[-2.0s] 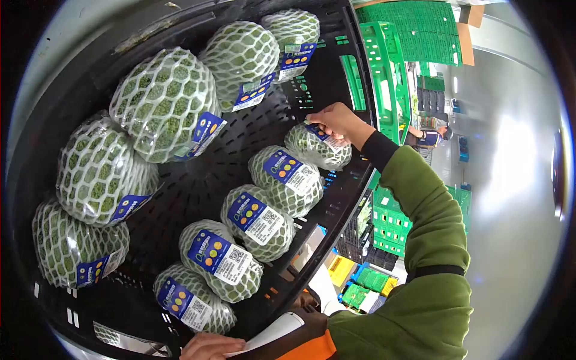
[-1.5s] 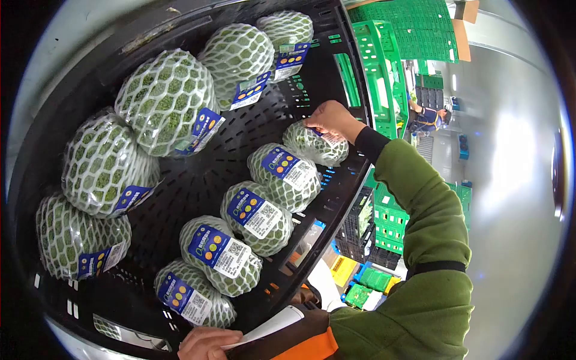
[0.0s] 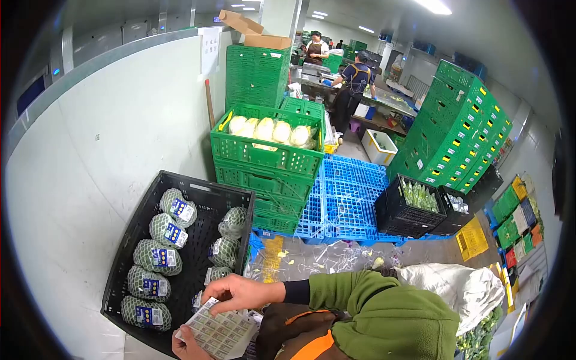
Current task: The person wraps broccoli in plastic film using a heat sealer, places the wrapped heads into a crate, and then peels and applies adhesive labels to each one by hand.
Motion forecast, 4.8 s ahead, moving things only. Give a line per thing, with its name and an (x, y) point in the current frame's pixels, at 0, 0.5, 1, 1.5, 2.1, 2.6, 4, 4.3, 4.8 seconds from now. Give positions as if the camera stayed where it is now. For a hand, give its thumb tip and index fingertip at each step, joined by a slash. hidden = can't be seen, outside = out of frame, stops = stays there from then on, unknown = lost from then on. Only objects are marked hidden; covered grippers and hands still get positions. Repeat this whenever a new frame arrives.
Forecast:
sheet of adhesive labels: (220, 331) (223, 319) (218, 325) (203, 322) (179, 321) (169, 314) (165, 319) stops
small green sticker: hidden hidden hidden (203, 294) (169, 249) (204, 251) hidden hidden hidden
left hand: (186, 326)/(188, 327) (186, 318)/(186, 312) (190, 320)/(192, 318) (188, 310)/(189, 311) (165, 313)/(168, 315) (168, 319)/(164, 317) (168, 322)/(162, 318) (167, 320)/(162, 318) (160, 317)/(160, 316)
right hand: (213, 313)/(208, 306) (215, 297)/(227, 296) (220, 303)/(216, 297) (208, 296)/(201, 291) (172, 251)/(174, 250) (200, 250)/(208, 247) (204, 281)/(204, 268) (204, 284)/(198, 272) (189, 270)/(190, 261)

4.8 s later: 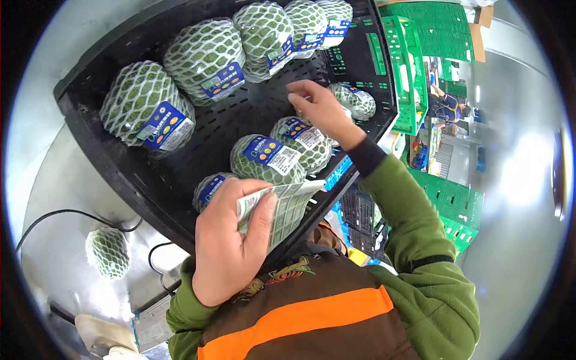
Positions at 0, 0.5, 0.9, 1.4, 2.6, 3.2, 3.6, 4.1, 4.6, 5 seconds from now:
sheet of adhesive labels: (281, 211) (282, 223) (211, 256) (126, 266) (126, 270) (109, 345) (106, 285) (114, 288) stops
film-wrapped netted broccoli: (108, 253) (108, 253) (108, 253) (108, 253) (108, 253) (108, 253) (108, 253) (108, 252) (100, 286) (263, 177)
small green sticker: hidden (286, 194) (340, 171) (255, 154) hidden hidden hidden hidden hidden hidden
left hand: (272, 200)/(265, 192) (270, 197)/(268, 199) (127, 251)/(136, 244) (80, 280)/(82, 266) (83, 281)/(83, 267) outside/(99, 353) (115, 306)/(107, 297) (117, 270)/(95, 291) (127, 326)/(102, 318) (307, 311)/(218, 319)
right hand: (289, 103)/(292, 90) (302, 198)/(298, 185) (349, 187)/(359, 168) (245, 146)/(255, 149) (204, 193)/(209, 171) (196, 183)/(199, 146) (224, 228)/(217, 212) (247, 250)/(242, 240) (265, 270)/(257, 243) (320, 270)/(322, 166)

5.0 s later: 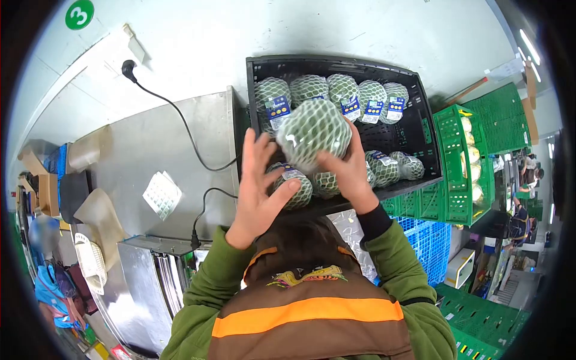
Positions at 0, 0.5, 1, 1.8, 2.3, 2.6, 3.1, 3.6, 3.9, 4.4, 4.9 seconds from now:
film-wrapped netted broccoli: (313, 135) (286, 138) (280, 141) (284, 126) hidden hidden hidden hidden hidden hidden hidden
broccoli in white foam net: hidden hidden hidden (221, 358) (221, 358) (221, 358) (222, 356) outside outside (154, 329) (152, 327)
left hand: (294, 180)/(252, 133) (275, 202)/(258, 177) (274, 203)/(259, 177) (292, 280)/(278, 274) (244, 352)/(241, 351) outside/(241, 358) outside/(234, 355) outside outside (173, 352)/(172, 349) outside/(193, 359)
right hand: (316, 155)/(337, 117) (286, 125)/(297, 127) (272, 150)/(303, 135) (286, 137)/(298, 111) (222, 211)/(215, 192) (185, 346)/(180, 343) outside/(201, 355) outside outside (138, 333)/(121, 311) (175, 304)/(178, 290)

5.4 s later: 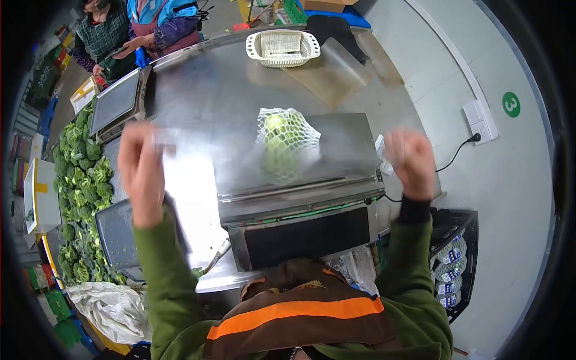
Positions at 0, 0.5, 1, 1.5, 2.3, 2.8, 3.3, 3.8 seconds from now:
broccoli in white foam net: (286, 142) (281, 142) (286, 147) (286, 147) (286, 147) (282, 146) (289, 142) (226, 142)
piece of clear plastic film: (275, 162) (281, 144) (284, 147) (289, 139) (280, 282) (172, 272) (253, 243) (245, 225)
left hand: (154, 137)/(158, 138) (242, 139)/(260, 114) (243, 130)/(240, 130) (238, 108)/(243, 112) (289, 294)/(296, 287) (168, 265)/(168, 262) (261, 209)/(280, 213) (229, 179)/(229, 167)
right hand: (394, 147)/(394, 157) (315, 133)/(305, 108) (322, 137)/(317, 127) (336, 118)/(335, 116) (288, 297)/(274, 292) (268, 151)/(309, 111) (287, 128)/(305, 110) (236, 122)/(248, 109)

